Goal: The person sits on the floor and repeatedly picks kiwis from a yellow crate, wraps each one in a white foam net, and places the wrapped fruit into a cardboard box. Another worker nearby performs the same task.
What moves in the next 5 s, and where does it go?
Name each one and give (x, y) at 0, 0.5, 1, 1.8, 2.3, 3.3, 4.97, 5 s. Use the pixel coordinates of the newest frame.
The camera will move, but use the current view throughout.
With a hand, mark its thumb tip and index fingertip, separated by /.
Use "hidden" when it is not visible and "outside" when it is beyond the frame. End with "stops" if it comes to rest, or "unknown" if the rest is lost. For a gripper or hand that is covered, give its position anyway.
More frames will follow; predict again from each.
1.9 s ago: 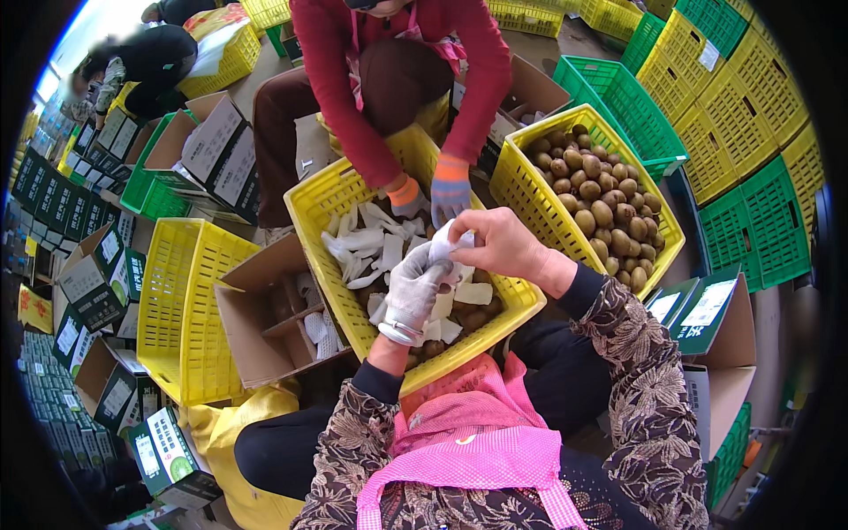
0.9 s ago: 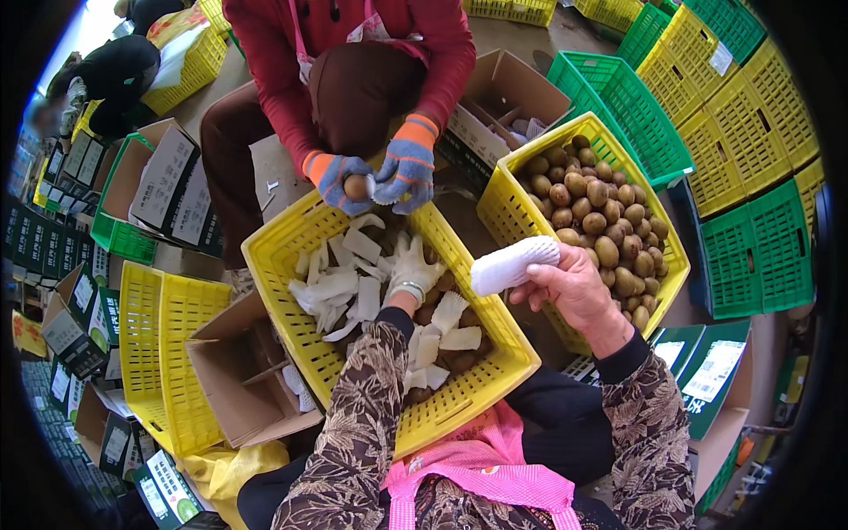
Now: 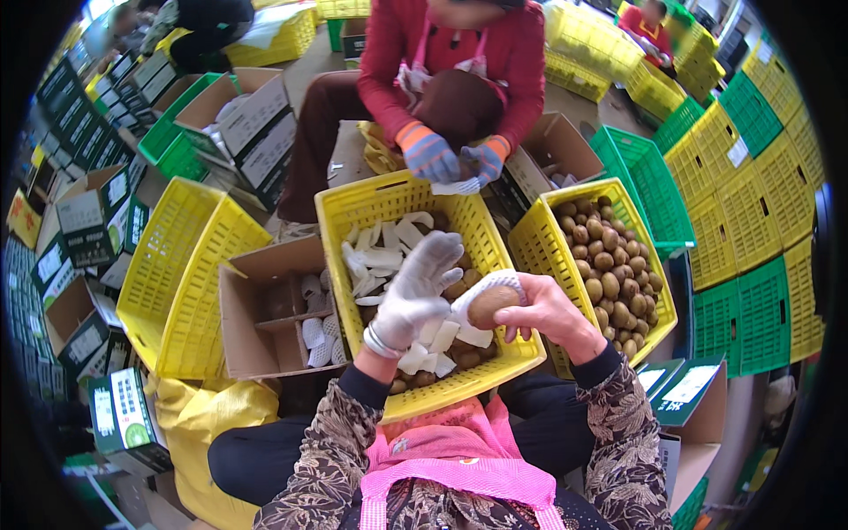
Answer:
white foam net: (482, 291) (476, 292) (426, 266) (326, 305) hidden hidden hidden hidden
brown kiwi: (493, 306) (492, 304) (427, 269) hidden hidden hidden hidden hidden
white foam net: hidden hidden hidden (447, 290) (477, 305) (491, 284) (466, 319) (463, 321)
left hand: (452, 306)/(455, 241) (467, 319)/(460, 310) (424, 261)/(417, 243) (327, 316)/(333, 302) (317, 282)/(308, 262) (494, 297)/(494, 259) (461, 308)/(485, 286) (464, 311)/(486, 291)
right hand: (496, 318)/(487, 296) (498, 319)/(488, 281) (460, 305)/(447, 261) (462, 320)/(454, 303) (436, 325)/(436, 315) (496, 294)/(496, 279) (497, 331)/(478, 310) (495, 334)/(476, 312)

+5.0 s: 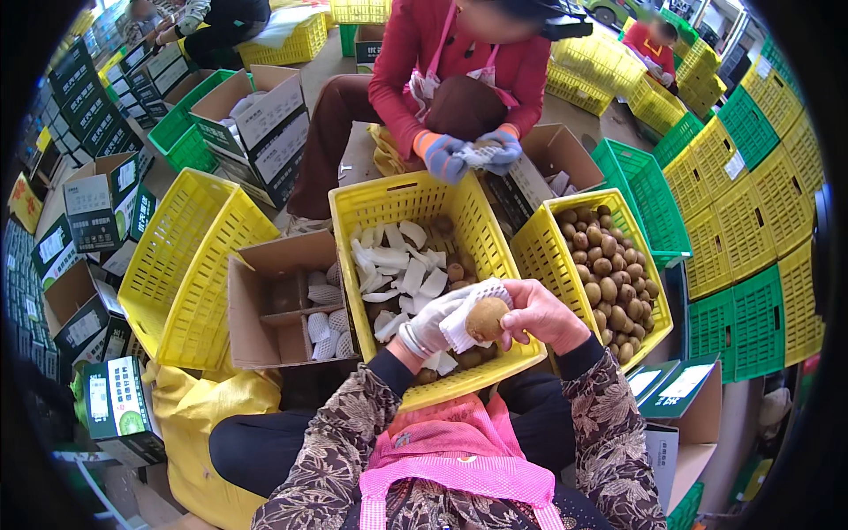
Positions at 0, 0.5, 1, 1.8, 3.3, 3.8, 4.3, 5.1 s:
white foam net: (472, 310) (489, 275) (318, 238) hidden hidden hidden hidden hidden
brown kiwi: (486, 319) (489, 278) (317, 240) hidden hidden hidden hidden hidden
white foam net: hidden hidden hidden (470, 311) (474, 301) (490, 281) (545, 251) (503, 266)
left hand: (472, 301)/(492, 285) (488, 306)/(488, 297) (317, 233)/(317, 231) (304, 274)/(309, 273) (474, 309)/(478, 300) (486, 294)/(488, 259) (464, 302)/(458, 289) (490, 302)/(486, 264)
right hand: (504, 320)/(484, 301) (501, 289)/(510, 254) (476, 293)/(478, 259) (473, 316)/(468, 298) (489, 294)/(490, 290) (492, 303)/(492, 287) (550, 252)/(545, 247) (490, 292)/(492, 267)

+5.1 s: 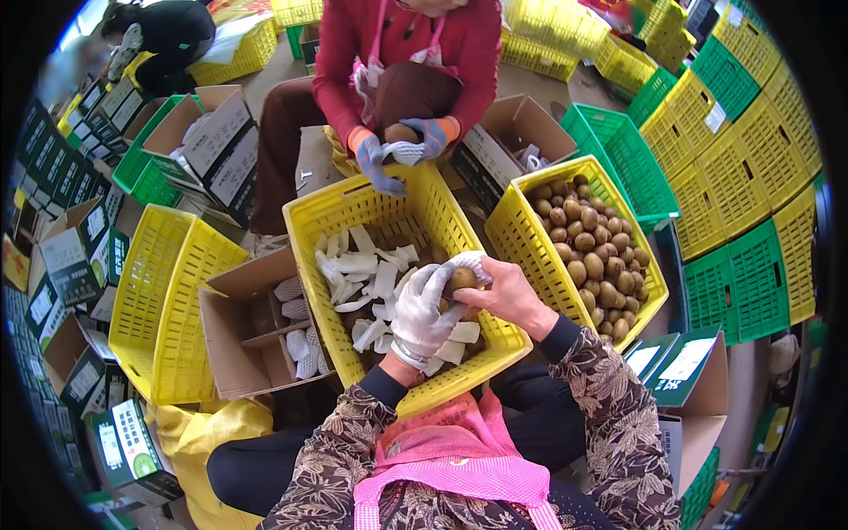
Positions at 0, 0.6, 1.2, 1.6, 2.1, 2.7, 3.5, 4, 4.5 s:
white foam net: (466, 265) (454, 318) (435, 284) (267, 268) (295, 295) hidden hidden hidden hidden
brown kiwi: (462, 281) (471, 331) (437, 286) (268, 270) hidden hidden hidden hidden hidden
brown kiwi: hidden hidden hidden hidden hidden hidden (445, 291) (412, 290) (413, 311)
left hand: (458, 304)/(447, 266) (437, 316)/(451, 299) (413, 276)/(421, 260) (281, 256)/(269, 257) (314, 302)/(306, 288) (297, 297)/(291, 283) (428, 337)/(419, 335) (399, 288)/(402, 280) (429, 332)/(410, 284)
right hand: (455, 296)/(455, 267) (486, 343)/(459, 304) (455, 296)/(444, 266) (439, 299)/(433, 264) (444, 305)/(435, 287) (442, 299)/(437, 281) (440, 299)/(452, 286) (417, 292)/(418, 279) (425, 285)/(420, 277)

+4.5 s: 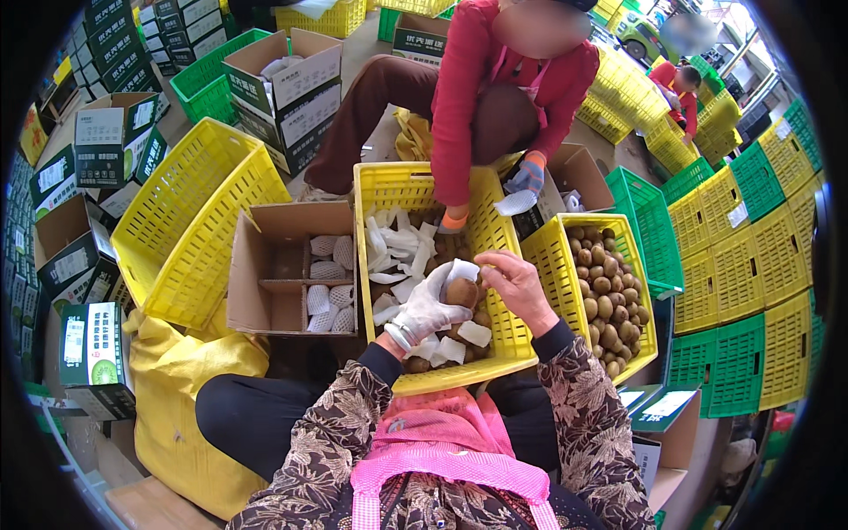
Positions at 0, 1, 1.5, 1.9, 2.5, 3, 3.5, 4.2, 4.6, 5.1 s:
white foam net: (462, 272) (478, 287) (474, 285) (464, 303) (471, 253) (440, 242) (378, 228) (339, 271) (343, 276) hidden
brown kiwi: (460, 293) (485, 315) (474, 307) (481, 312) (472, 257) (440, 245) (378, 229) hidden hidden hidden
left hand: (471, 315)/(463, 269) (484, 333)/(478, 279) (472, 326)/(472, 261) (458, 305)/(479, 288) (459, 255)/(464, 245) (381, 234)/(382, 216) (331, 279)/(331, 271) (333, 259)/(330, 256) (330, 261)/(331, 260) (325, 269)/(328, 267)
right hand: (483, 272)/(478, 263) (494, 289)/(498, 285) (471, 325)/(468, 293) (486, 326)/(469, 293) (480, 265)/(484, 226) (442, 238)/(437, 220) (375, 231)/(378, 211) (348, 275)/(347, 267) (349, 271)/(351, 273) (338, 286)/(340, 289)

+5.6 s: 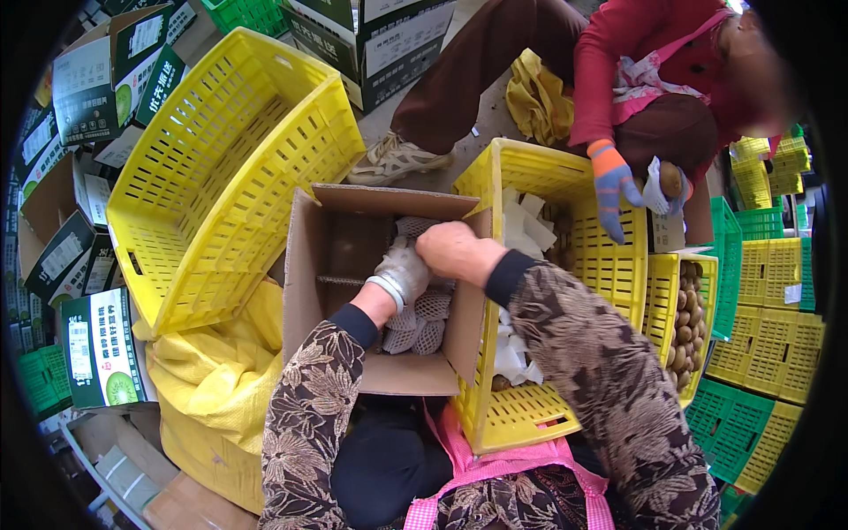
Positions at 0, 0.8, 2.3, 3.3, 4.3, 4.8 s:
white foam net: hidden hidden (633, 372) (665, 334) (658, 349) (615, 307)
brown kiwi: hidden hidden hidden hidden (674, 379) (623, 319)
left hand: (425, 269)/(419, 261) (396, 256)/(410, 248) (655, 396)/(652, 383) (558, 357)/(558, 331) (646, 378)/(643, 370) (626, 308)/(624, 288)
right hand: (442, 258)/(437, 256) (529, 250)/(522, 229) (668, 386)/(676, 386) (684, 370)/(686, 350) (673, 397)/(680, 358) (624, 382)/(654, 360)

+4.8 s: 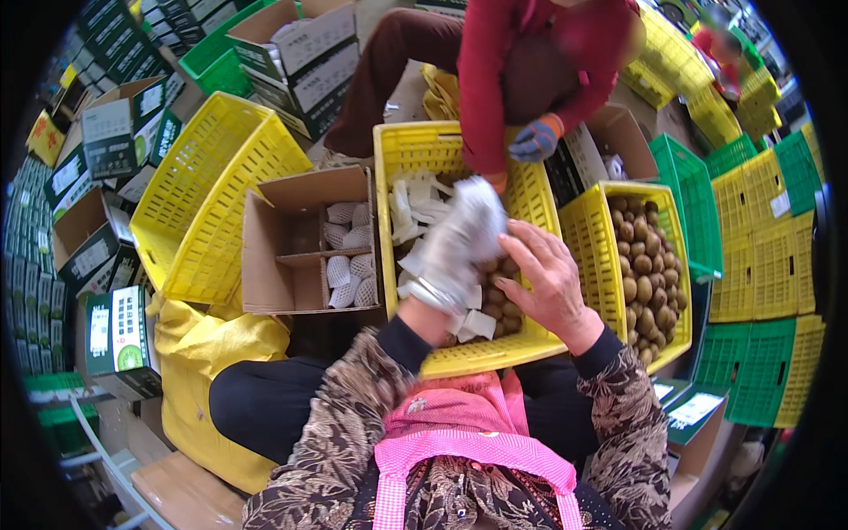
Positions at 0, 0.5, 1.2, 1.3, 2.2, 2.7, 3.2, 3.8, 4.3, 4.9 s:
white foam net: (480, 212) (390, 247) (315, 277) stops
white foam net: hidden hidden (428, 312) (427, 311) (473, 265) (546, 229) (566, 238) (539, 270) (535, 300) (520, 252)
brown kiwi: hidden hidden hidden hidden hidden hidden hidden (541, 272) (556, 308) (521, 256)
left hand: (465, 198)/(476, 191) (296, 262)/(301, 267) (440, 257)/(438, 246) (439, 265)/(435, 254) (477, 266)/(473, 256) (500, 240)/(493, 223) (483, 272)/(481, 256) (537, 288)/(536, 240) (518, 295)/(532, 285) (511, 244)/(529, 235)
right hand: (510, 277)/(512, 234) (464, 320)/(458, 294) (435, 320)/(443, 304) (435, 320)/(444, 304) (488, 253)/(493, 254) (558, 235)/(554, 229) (576, 238)/(569, 232) (533, 278)/(536, 258) (571, 307)/(551, 282) (521, 291)/(530, 250)

